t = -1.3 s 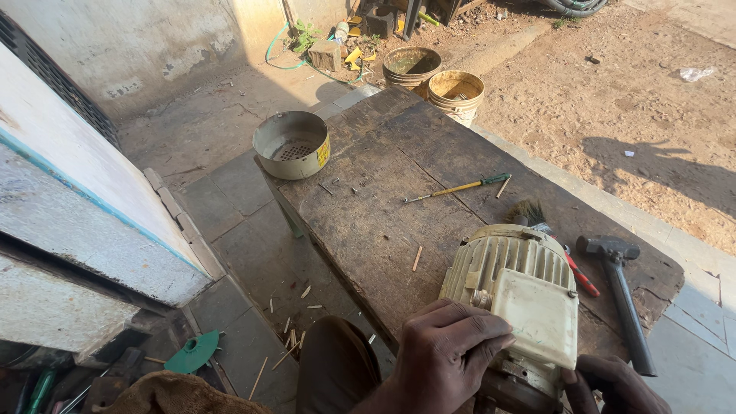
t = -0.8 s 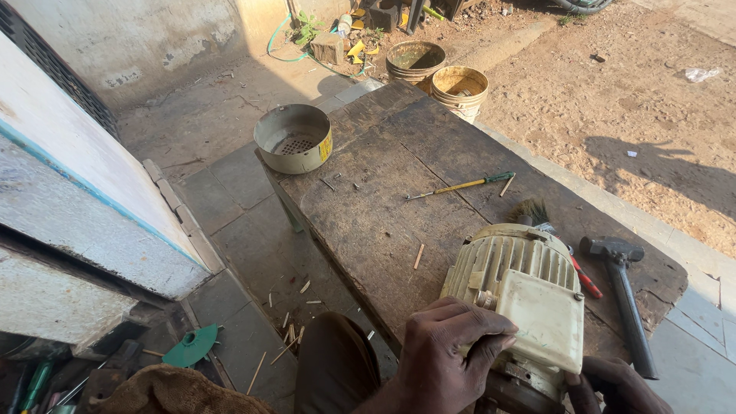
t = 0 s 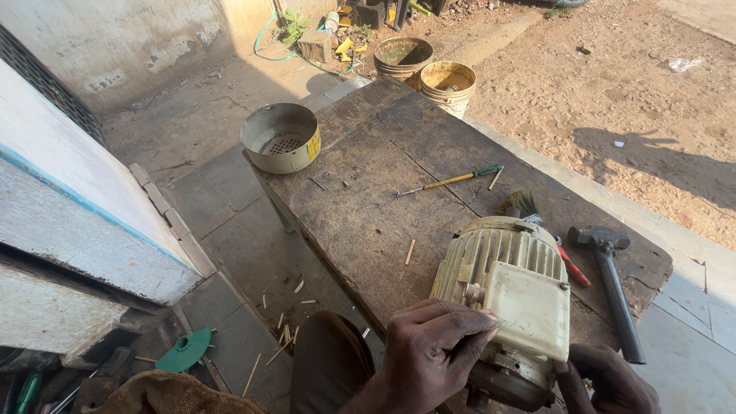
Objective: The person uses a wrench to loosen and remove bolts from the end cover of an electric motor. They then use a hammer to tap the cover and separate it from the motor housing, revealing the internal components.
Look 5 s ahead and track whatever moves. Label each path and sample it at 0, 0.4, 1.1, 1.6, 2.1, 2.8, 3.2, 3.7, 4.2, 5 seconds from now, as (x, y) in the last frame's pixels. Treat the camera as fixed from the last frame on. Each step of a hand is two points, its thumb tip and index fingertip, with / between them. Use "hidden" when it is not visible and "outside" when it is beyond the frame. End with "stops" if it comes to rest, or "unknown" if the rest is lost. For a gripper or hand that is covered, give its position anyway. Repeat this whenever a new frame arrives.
left hand: (496, 330)/(492, 319) (490, 342)/(497, 325) (495, 335)/(494, 326) (500, 341)/(494, 326) (493, 336)/(493, 323) (488, 333)/(497, 322) (476, 325)/(500, 321) (466, 309)/(482, 308) (466, 321)/(458, 277) (487, 356)/(484, 262)
right hand: (563, 356)/(569, 347) (563, 358)/(568, 348) (561, 362)/(566, 352) (562, 360)/(565, 350) (562, 362)/(565, 351) (561, 363)/(563, 353) (560, 362)/(563, 353) (559, 361)/(561, 351) (549, 368)/(577, 280) (551, 357)/(565, 284)

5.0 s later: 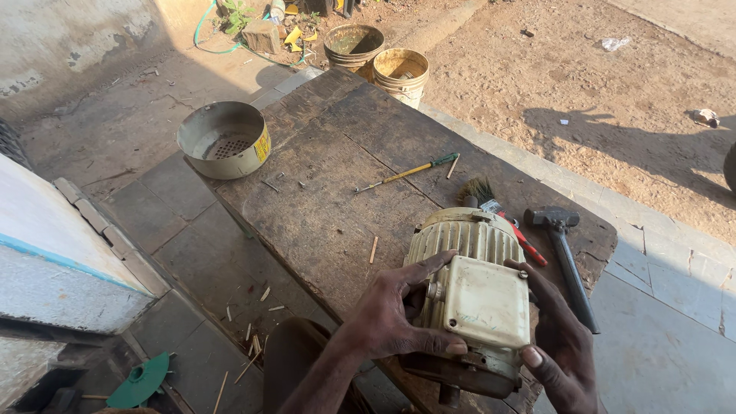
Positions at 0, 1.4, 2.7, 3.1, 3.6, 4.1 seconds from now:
cream ribbed electric motor: (467, 299) (462, 300) (455, 302) (456, 296) (443, 289) (441, 289)
small metal screw: hidden hidden hidden (493, 355) (474, 314) (468, 312)
left hand: (457, 353)/(448, 253) (458, 349)/(462, 296) (418, 401)/(435, 350) (470, 359)/(468, 292) (464, 340)/(468, 301) (468, 337)/(468, 299)
right hand: (518, 346)/(526, 268) (508, 340)/(528, 274) outside (516, 373)/(513, 351) (487, 330)/(483, 311) (483, 326)/(479, 313)

